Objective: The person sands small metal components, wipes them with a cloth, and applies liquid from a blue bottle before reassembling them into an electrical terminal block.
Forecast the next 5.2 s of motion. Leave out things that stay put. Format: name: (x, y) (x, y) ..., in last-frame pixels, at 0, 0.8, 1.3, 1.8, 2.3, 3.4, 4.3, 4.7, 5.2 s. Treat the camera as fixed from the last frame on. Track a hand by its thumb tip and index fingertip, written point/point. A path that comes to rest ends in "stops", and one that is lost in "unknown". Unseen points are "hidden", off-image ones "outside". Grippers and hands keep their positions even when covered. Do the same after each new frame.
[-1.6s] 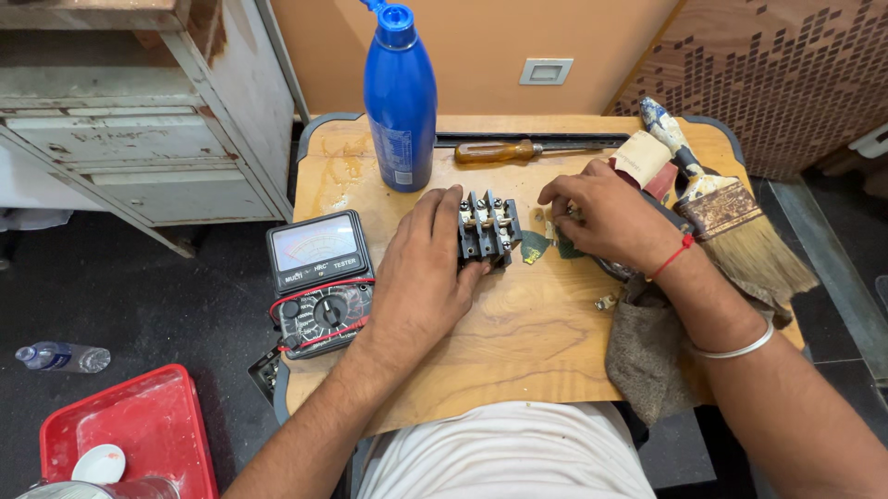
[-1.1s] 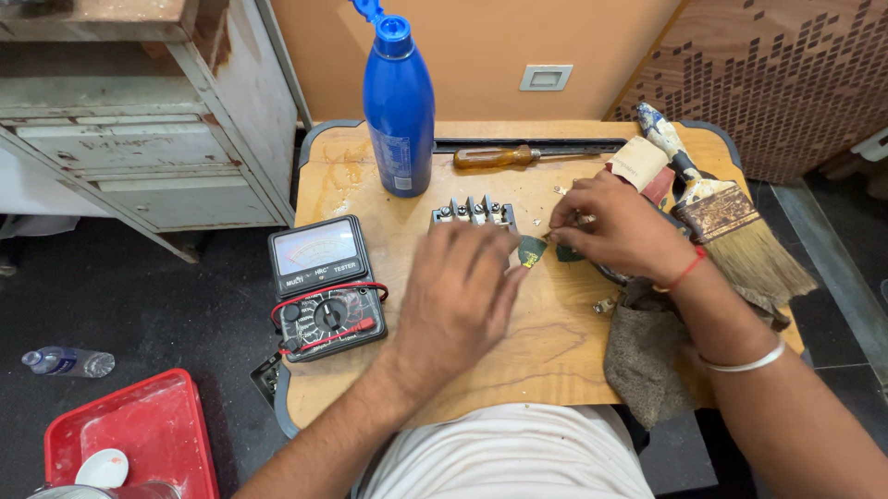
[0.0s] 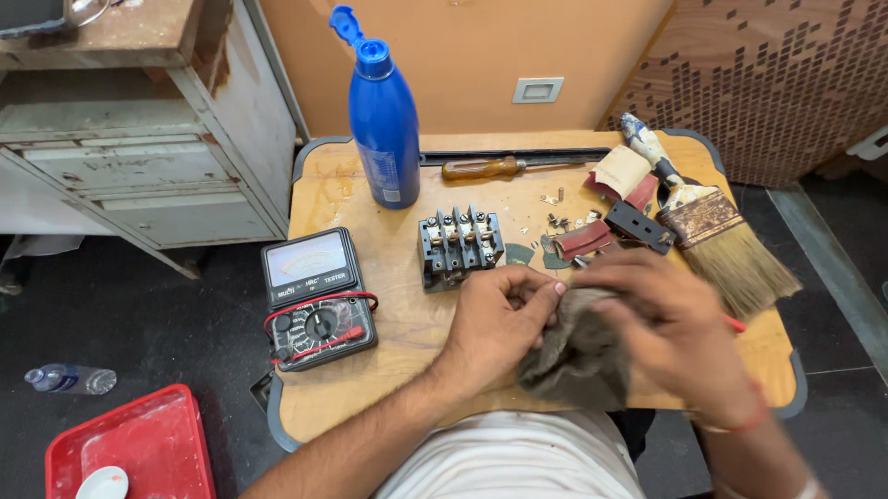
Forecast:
grey-brown cloth rag: (576, 358) (577, 366) (574, 353) (575, 309) (570, 320) (797, 318) (679, 319) stops
small metal contact piece: hidden hidden (570, 295) (581, 314) (572, 314) (519, 287) hidden hidden hidden
left hand: (557, 291)/(558, 300) (568, 315)/(567, 306) (557, 316)/(558, 300) (576, 328)/(547, 338) (559, 310)/(559, 312) (506, 287)/(504, 293) (544, 287)/(536, 285) (536, 300)/(532, 283) (541, 287)/(534, 281)
right hand: (608, 306)/(598, 280) (586, 276)/(578, 289) (586, 313)/(590, 296) (587, 316)/(591, 315) (636, 315)/(609, 294) (823, 251)/(814, 225) (596, 218)/(592, 203) (611, 260)/(610, 252) (614, 260)/(608, 248)

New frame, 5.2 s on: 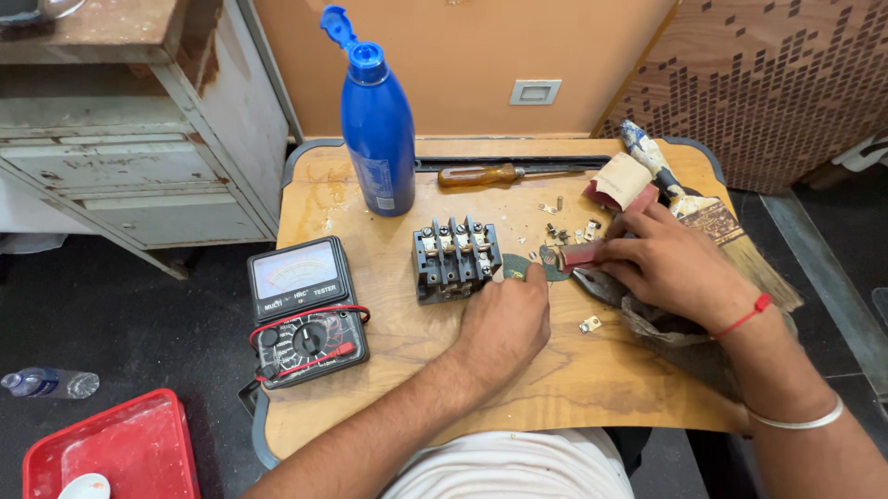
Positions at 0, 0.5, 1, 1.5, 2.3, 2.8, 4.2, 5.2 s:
small metal contact piece: hidden hidden (532, 261) (580, 292) (572, 282) (539, 303) (549, 304) (553, 302)
folded red sandpaper piece: (581, 254) (581, 254) (581, 254) (581, 254) (581, 254) (581, 254) (602, 293) (602, 299)
left hand: (534, 300)/(527, 293) (528, 302)/(522, 295) (547, 296)/(532, 296) (564, 291)/(569, 300) (556, 289)/(567, 288) (525, 308)/(529, 313) (531, 304)/(540, 307) (536, 305)/(540, 311)
right hand: (610, 272)/(603, 258) (556, 245)/(552, 218) (588, 231)/(581, 218) (565, 223)/(566, 212) (592, 290)/(584, 278) (624, 252)/(627, 240) (615, 296)/(612, 296) (623, 306)/(606, 307)

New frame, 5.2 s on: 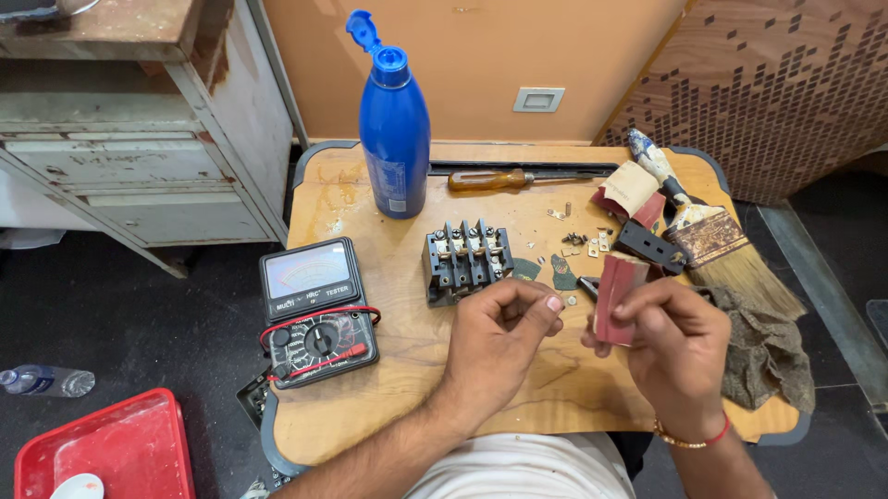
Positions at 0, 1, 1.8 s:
folded red sandpaper piece: (619, 298) (602, 306) (585, 270)
left hand: (553, 303)/(556, 310) (556, 293)/(553, 305) (565, 284)/(566, 295)
right hand: (640, 306)/(622, 306) (626, 285)/(639, 276) (595, 265)/(617, 269)

